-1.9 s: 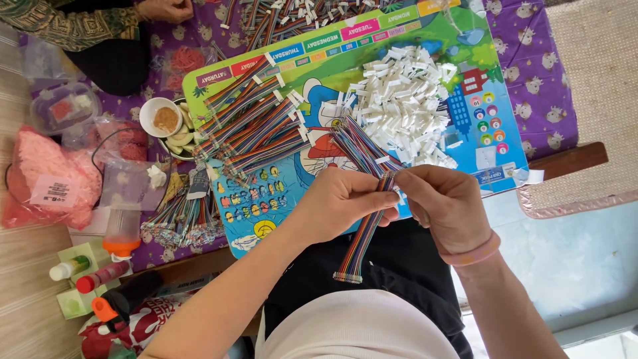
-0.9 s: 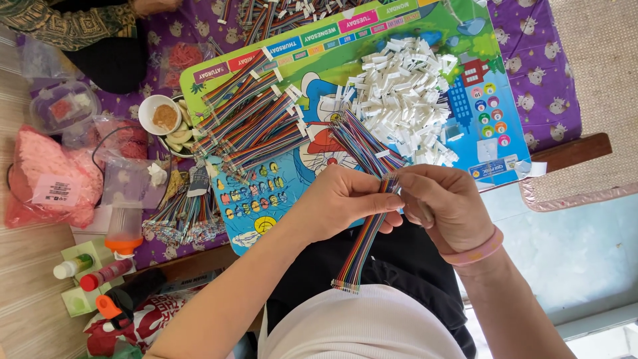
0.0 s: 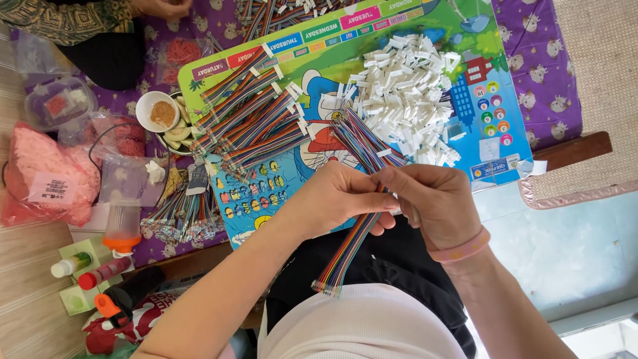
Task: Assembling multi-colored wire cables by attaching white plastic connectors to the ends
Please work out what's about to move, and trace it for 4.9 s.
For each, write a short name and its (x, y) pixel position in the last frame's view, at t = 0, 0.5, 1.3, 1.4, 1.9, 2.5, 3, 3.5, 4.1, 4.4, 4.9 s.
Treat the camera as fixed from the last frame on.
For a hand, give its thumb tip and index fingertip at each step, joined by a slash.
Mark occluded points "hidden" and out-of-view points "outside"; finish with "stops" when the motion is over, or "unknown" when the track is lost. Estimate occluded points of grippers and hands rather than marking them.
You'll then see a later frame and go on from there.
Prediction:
multi-colored ribbon cable: (354, 239) (345, 221) (333, 209) (330, 216) (335, 236) (325, 235) (325, 228) (326, 227) (323, 234) (325, 229) (329, 221)
white plastic connector: hidden hidden (383, 188) (382, 190) (380, 212) (384, 220) (388, 224) (389, 225) (380, 227) (386, 220) (388, 215)
left hand: (396, 207)/(395, 211) (391, 186)/(394, 194) (373, 178)/(378, 179) (374, 191)/(377, 193) (379, 223)/(381, 225) (376, 235)/(377, 239) (377, 232)/(376, 238) (377, 231)/(379, 239) (373, 235)/(373, 246) (372, 224)/(371, 240) (374, 218)/(368, 236)
right hand: (381, 170)/(378, 183) (405, 162)/(400, 199) (410, 192)/(388, 166) (404, 189)/(392, 170) (382, 216)/(372, 206) (392, 225)/(381, 217) (397, 227)/(383, 214) (397, 226)/(384, 214) (380, 234)/(379, 225) (383, 225)/(382, 215) (384, 219)/(383, 211)

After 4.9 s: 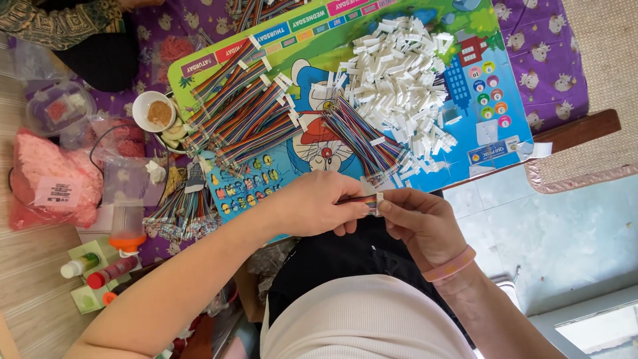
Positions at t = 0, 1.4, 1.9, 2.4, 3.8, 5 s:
multi-colored ribbon cable: hidden (375, 138) (366, 138) (354, 158) (355, 215) (345, 221)
left hand: (364, 206)/(360, 224) (378, 168)/(379, 170) (387, 174)/(388, 172) (352, 109)/(362, 110) (387, 184)/(390, 182) (385, 188)/(390, 187)
right hand: (377, 207)/(376, 199) (388, 182)/(389, 197) (377, 199)/(369, 199) (370, 213)/(365, 222) (396, 154)/(379, 162) (389, 162)/(384, 166)

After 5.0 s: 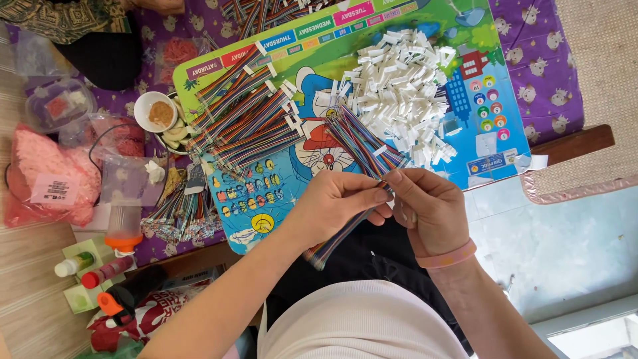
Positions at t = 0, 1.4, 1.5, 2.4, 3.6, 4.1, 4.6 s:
multi-colored ribbon cable: (347, 227) (318, 228) (316, 231) (313, 228) (313, 231) (316, 221) (323, 213)
left hand: (387, 197)/(392, 196) (371, 227)/(371, 232) (369, 226)/(370, 233) (366, 232)/(368, 238) (367, 227)/(371, 234) (361, 225)/(360, 240) (367, 213)/(360, 226)
right hand: (392, 171)/(387, 175) (394, 221)/(380, 209) (395, 221)/(380, 209) (389, 227)/(381, 217) (375, 228)/(376, 216) (375, 228)/(374, 217) (380, 212)/(380, 203)

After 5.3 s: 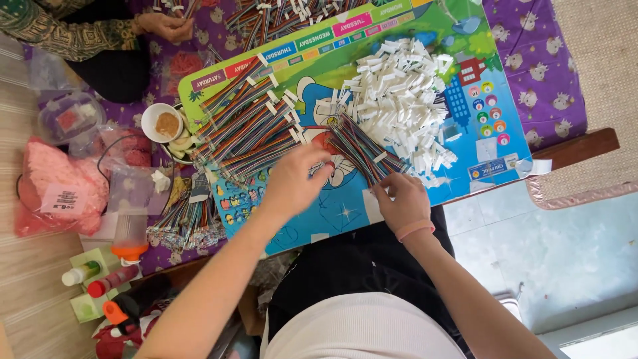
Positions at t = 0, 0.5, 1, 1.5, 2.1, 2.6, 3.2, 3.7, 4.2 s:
multi-colored ribbon cable: (363, 158) (382, 158) (382, 160) (391, 155) (374, 166) (358, 175) (357, 195) (357, 231) (354, 238)
left hand: (330, 168)/(331, 158) (371, 180)/(375, 183) (377, 194)/(394, 195) (385, 214)/(391, 195) (376, 196)/(384, 201) (373, 177)/(380, 178) (356, 146)/(365, 149) (385, 206)/(387, 208) (382, 213)/(384, 212)
right hand: (375, 188)/(381, 188) (377, 193)/(374, 207) (385, 208)/(382, 211) (376, 217)/(371, 222) (374, 223)/(381, 237) (367, 236)/(371, 248) (370, 250)/(376, 262) (376, 180)/(370, 185) (377, 181)/(367, 195)

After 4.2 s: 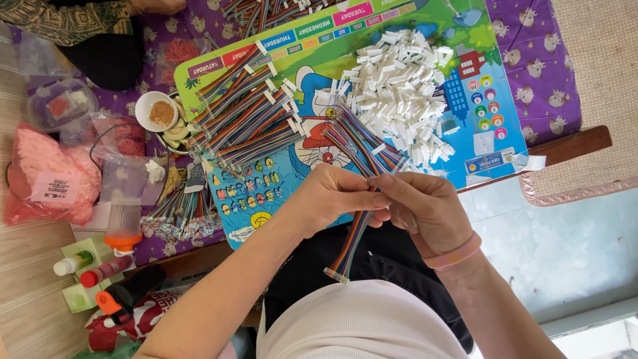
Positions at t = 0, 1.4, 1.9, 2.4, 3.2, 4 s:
multi-colored ribbon cable: (355, 229) (345, 233) (346, 230) (345, 233) (333, 227) (322, 237)
left hand: (383, 204)/(385, 204) (379, 206)/(376, 208) (380, 201)/(379, 203) (378, 203)/(382, 205) (370, 194)/(375, 192) (369, 223)/(370, 227)
right hand: (379, 173)/(368, 186) (397, 175)/(368, 183) (400, 181)/(373, 192) (369, 179)/(360, 179) (377, 175)/(370, 185) (376, 209)/(368, 198)

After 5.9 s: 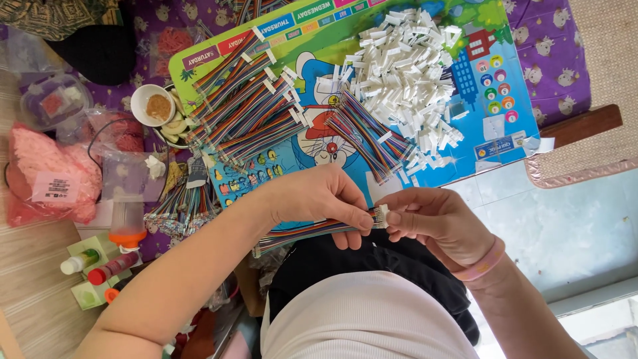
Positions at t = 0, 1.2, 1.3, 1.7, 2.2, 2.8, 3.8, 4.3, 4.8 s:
multi-colored ribbon cable: (314, 230) (316, 226) (315, 226) (316, 226) (316, 224) (319, 227) (330, 206) (326, 203) (262, 133)
white plastic connector: (383, 215) (384, 217) (385, 217) (384, 218) (385, 211) (383, 209) (391, 194) (379, 193) (306, 115)
left hand: (370, 226)/(373, 231) (370, 226)/(372, 234) (369, 227)/(371, 234) (371, 227)/(374, 232) (369, 218)/(376, 225) (372, 218)/(374, 227) (378, 201)/(376, 217) (372, 203)/(362, 218) (320, 133)/(319, 110)
right hand: (387, 220)/(380, 206) (391, 218)/(381, 208) (392, 219)/(381, 209) (393, 220)/(383, 209) (390, 216)/(381, 205) (386, 214)/(383, 205) (390, 199)/(387, 192) (379, 198)/(378, 191) (419, 140)/(433, 122)

